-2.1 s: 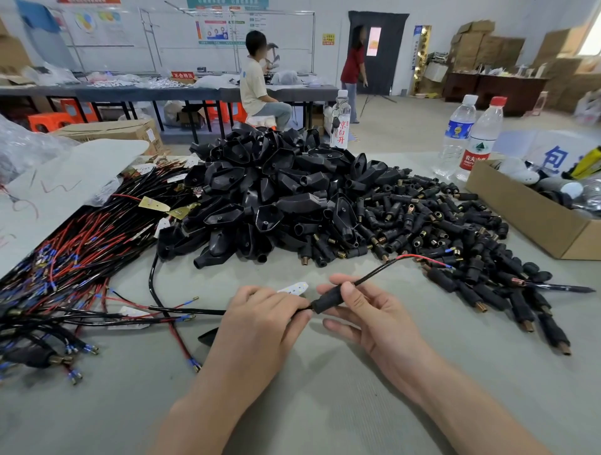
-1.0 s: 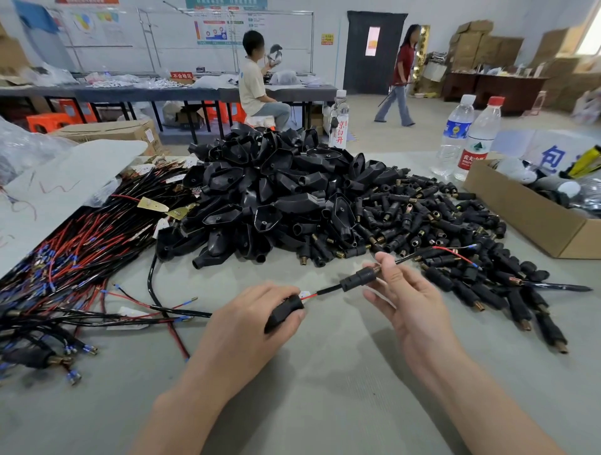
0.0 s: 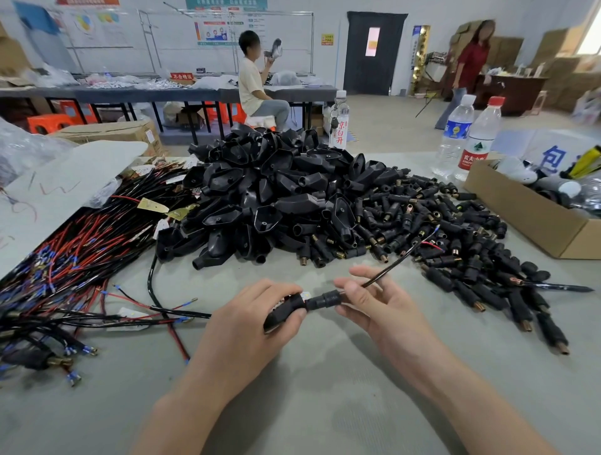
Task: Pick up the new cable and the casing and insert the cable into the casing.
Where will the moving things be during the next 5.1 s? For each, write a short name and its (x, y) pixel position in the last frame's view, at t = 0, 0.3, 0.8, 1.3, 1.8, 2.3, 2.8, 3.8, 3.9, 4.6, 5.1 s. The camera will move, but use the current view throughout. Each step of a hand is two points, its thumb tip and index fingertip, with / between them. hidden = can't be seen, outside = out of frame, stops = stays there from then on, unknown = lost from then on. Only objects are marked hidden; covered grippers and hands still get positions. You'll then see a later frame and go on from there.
black cable with red lead and LED board: (377, 277) (377, 277) (392, 272) (379, 278) (377, 289) (384, 278) (351, 279) (134, 285) (139, 287) (44, 313) (44, 313)
black teardrop casing: (284, 311) (286, 312) (289, 313) (290, 315) (293, 321) (288, 311) (258, 323) outside outside outside outside
black stem with brass thread: (324, 300) (328, 298) (331, 292) (323, 299) (322, 307) (317, 296) (288, 309) outside outside outside outside
left hand: (301, 313)/(303, 296) (306, 314)/(308, 293) (305, 313)/(306, 295) (306, 318)/(306, 303) (316, 321)/(314, 303) (306, 309)/(303, 295) (266, 328)/(265, 313) outside outside outside/(21, 329) (238, 290)/(247, 273)
right hand: (349, 286)/(346, 270) (346, 287)/(335, 276) (365, 271)/(350, 275) (341, 294)/(337, 279) (327, 306)/(326, 293) (350, 282)/(339, 280) (309, 297)/(313, 280) (20, 303)/outside (13, 311)/outside (104, 327)/(77, 320) (330, 278)/(322, 263)

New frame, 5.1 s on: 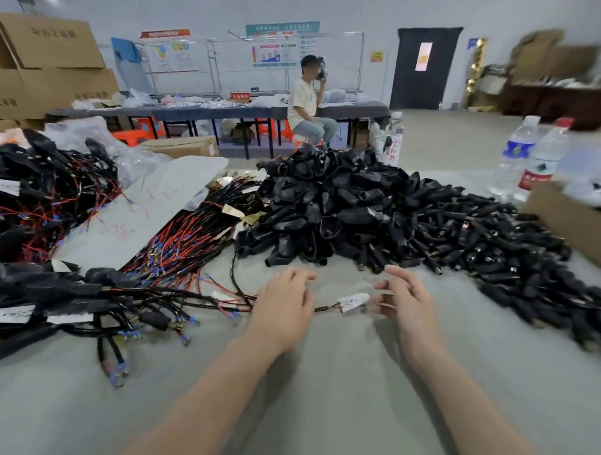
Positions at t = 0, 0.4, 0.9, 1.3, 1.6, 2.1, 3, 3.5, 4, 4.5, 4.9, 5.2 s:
black cable with red lead and yellow-backed LED board: hidden hidden hidden hidden (191, 134) (145, 142) (235, 294) (252, 301) (275, 312) (289, 313) (285, 317) (299, 318)
black teardrop casing: hidden hidden hidden hidden hidden (328, 245) (446, 317) (428, 306) (409, 326) (410, 327) (408, 327) (404, 331)
left hand: (309, 286)/(315, 272) (323, 250)/(318, 244) (219, 248)/(215, 243) (209, 164)/(205, 165) (202, 156)/(198, 157) (131, 123)/(144, 130) (308, 324)/(305, 327) (316, 306)/(308, 315) (351, 282)/(353, 282) (367, 298)/(382, 287) (354, 290)/(364, 293) (383, 319)/(386, 325)
right hand: (388, 282)/(382, 269) (385, 282)/(379, 271) (372, 285)/(360, 275) (373, 283)/(360, 272) (328, 256)/(321, 248) (323, 247)/(326, 248) (438, 284)/(433, 287) (427, 288)/(416, 286) (397, 283)/(375, 290) (394, 291)/(375, 299) (397, 297)/(378, 297) (388, 298)/(373, 292)

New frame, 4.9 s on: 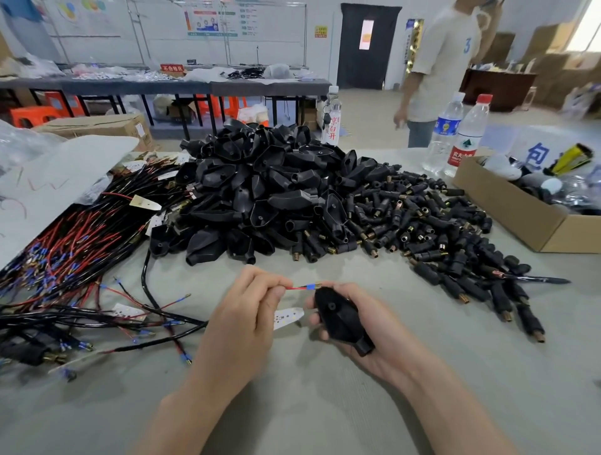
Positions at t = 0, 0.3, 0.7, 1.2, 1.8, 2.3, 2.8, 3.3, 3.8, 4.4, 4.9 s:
black cable with red lead and yellow-backed LED board: (193, 330) (213, 327) (230, 330) (214, 332) (196, 338) (197, 338) (188, 344) (304, 286) (339, 283) (346, 293) (346, 302)
black teardrop casing: (341, 319) (336, 324) (337, 333) (314, 323) (282, 299) (292, 291) (286, 301) (268, 302) (263, 305) (272, 308) (267, 317)
left hand: (277, 287)/(290, 288) (311, 316)/(316, 321) (326, 336)/(332, 329) (318, 319)/(318, 290) (277, 292)/(277, 280) (281, 299)/(287, 294) (302, 319)/(290, 281) (274, 321)/(266, 286) (274, 309)/(263, 275) (259, 299)/(262, 317) (238, 301)/(255, 303)
right hand: (329, 287)/(310, 288) (318, 290)/(302, 284) (313, 291)/(298, 287) (312, 286)/(282, 301) (310, 294)/(305, 290) (319, 291)/(311, 281) (316, 298)/(309, 290) (378, 265)/(382, 252) (449, 269)/(454, 262) (459, 273)/(467, 268) (457, 272)/(469, 267)

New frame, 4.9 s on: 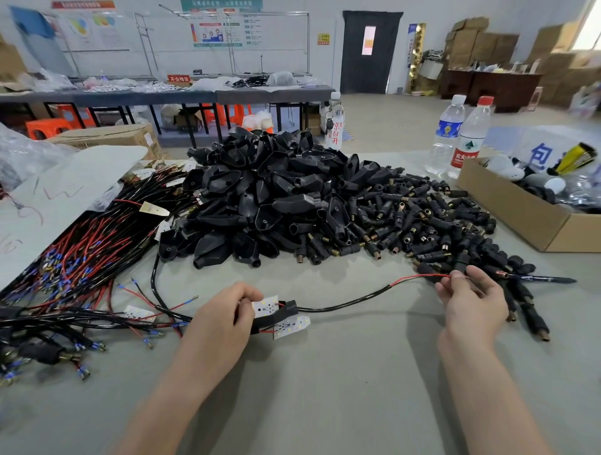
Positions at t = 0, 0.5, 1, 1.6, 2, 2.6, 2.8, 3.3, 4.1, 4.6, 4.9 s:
black cable with red lead and yellow-backed LED board: (349, 303) (245, 336) (242, 337) stops
black teardrop casing: (272, 317) (187, 302) stops
black stem with brass thread: hidden hidden hidden hidden (375, 253) (372, 271) (368, 275) (372, 270) (378, 271) (362, 285) (336, 293)
left hand: (245, 302)/(261, 304) (333, 304)/(329, 281) (327, 294)/(326, 303) (308, 280)/(310, 295) (309, 281)/(310, 296) (317, 288)/(315, 291) (317, 291)/(317, 298) (315, 286)/(315, 293) (318, 290)/(314, 293) (321, 293)/(319, 297) (312, 283)/(313, 290)
right hand: (460, 273)/(471, 267) (362, 271)/(363, 261) (364, 267)/(367, 256) (362, 249)/(375, 230) (379, 263)/(377, 251) (374, 274)/(360, 266) (372, 276)/(359, 261) (376, 269)/(369, 258) (386, 272)/(381, 256) (372, 287)/(363, 267) (351, 277)/(337, 276)

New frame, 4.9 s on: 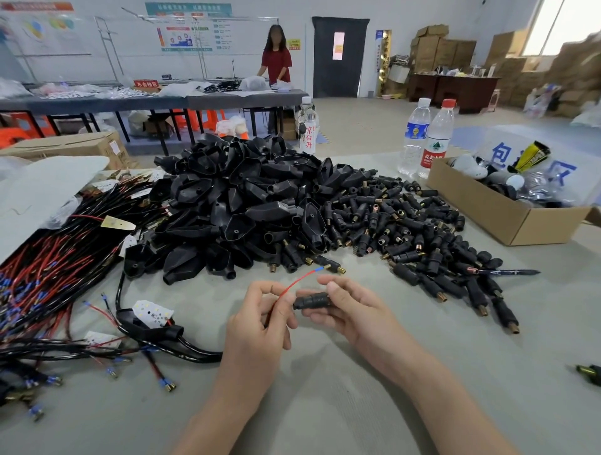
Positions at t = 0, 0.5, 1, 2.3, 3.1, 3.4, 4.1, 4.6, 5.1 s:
black cable with red lead and yellow-backed LED board: (212, 356) (213, 351) (297, 311) (211, 345) (202, 348) (198, 349) (275, 313) (269, 321) (195, 349)
black stem with brass thread: (314, 301) (320, 289) (337, 287) (318, 294) (315, 289) (309, 289) (306, 286) (302, 290) (297, 290)
left hand: (288, 293)/(289, 301) (299, 296)/(299, 303) (289, 301)/(276, 331) (298, 301)/(294, 310) (284, 298)/(285, 305) (272, 293)/(282, 302) (274, 290)/(279, 301) (274, 287)/(279, 299) (269, 288)/(276, 294)
right hand: (328, 284)/(314, 283) (345, 270)/(320, 275) (357, 269)/(338, 275) (343, 274)/(321, 276) (343, 275)/(324, 276) (340, 274)/(319, 273) (350, 272)/(330, 275) (335, 281)/(321, 282) (329, 287)/(316, 284)

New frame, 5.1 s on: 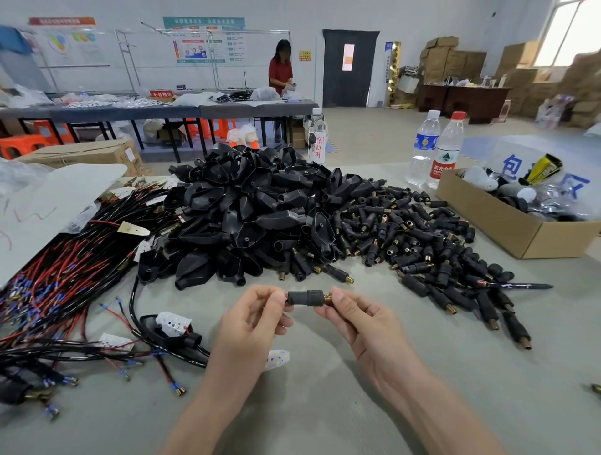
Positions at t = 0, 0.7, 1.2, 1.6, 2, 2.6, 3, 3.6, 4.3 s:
black cable with red lead and yellow-backed LED board: (207, 354) (206, 356) (212, 364) (211, 355) (287, 331) (286, 319) (282, 322) (292, 314) (292, 310)
black teardrop casing: (169, 334) (169, 334) (169, 334) (169, 334) (169, 334) (169, 334) (169, 334) (200, 323) (200, 318)
black stem with brass thread: (306, 298) (312, 300) (305, 308) (307, 312) (316, 312) (327, 304) (323, 307) (330, 305) (338, 301)
left hand: (279, 296)/(286, 302) (288, 302)/(291, 312) (306, 316)/(309, 308) (307, 322)/(303, 313) (308, 321)/(305, 317) (300, 315)/(299, 312) (301, 319)/(298, 314) (293, 320)/(290, 314) (277, 318)/(281, 315)
right hand: (338, 297)/(325, 293) (341, 296)/(324, 292) (337, 291)/(321, 293) (349, 285)/(335, 289) (366, 279)/(349, 282) (350, 285)/(317, 290) (341, 287)/(313, 295) (345, 283)/(317, 291) (352, 281)/(326, 286)

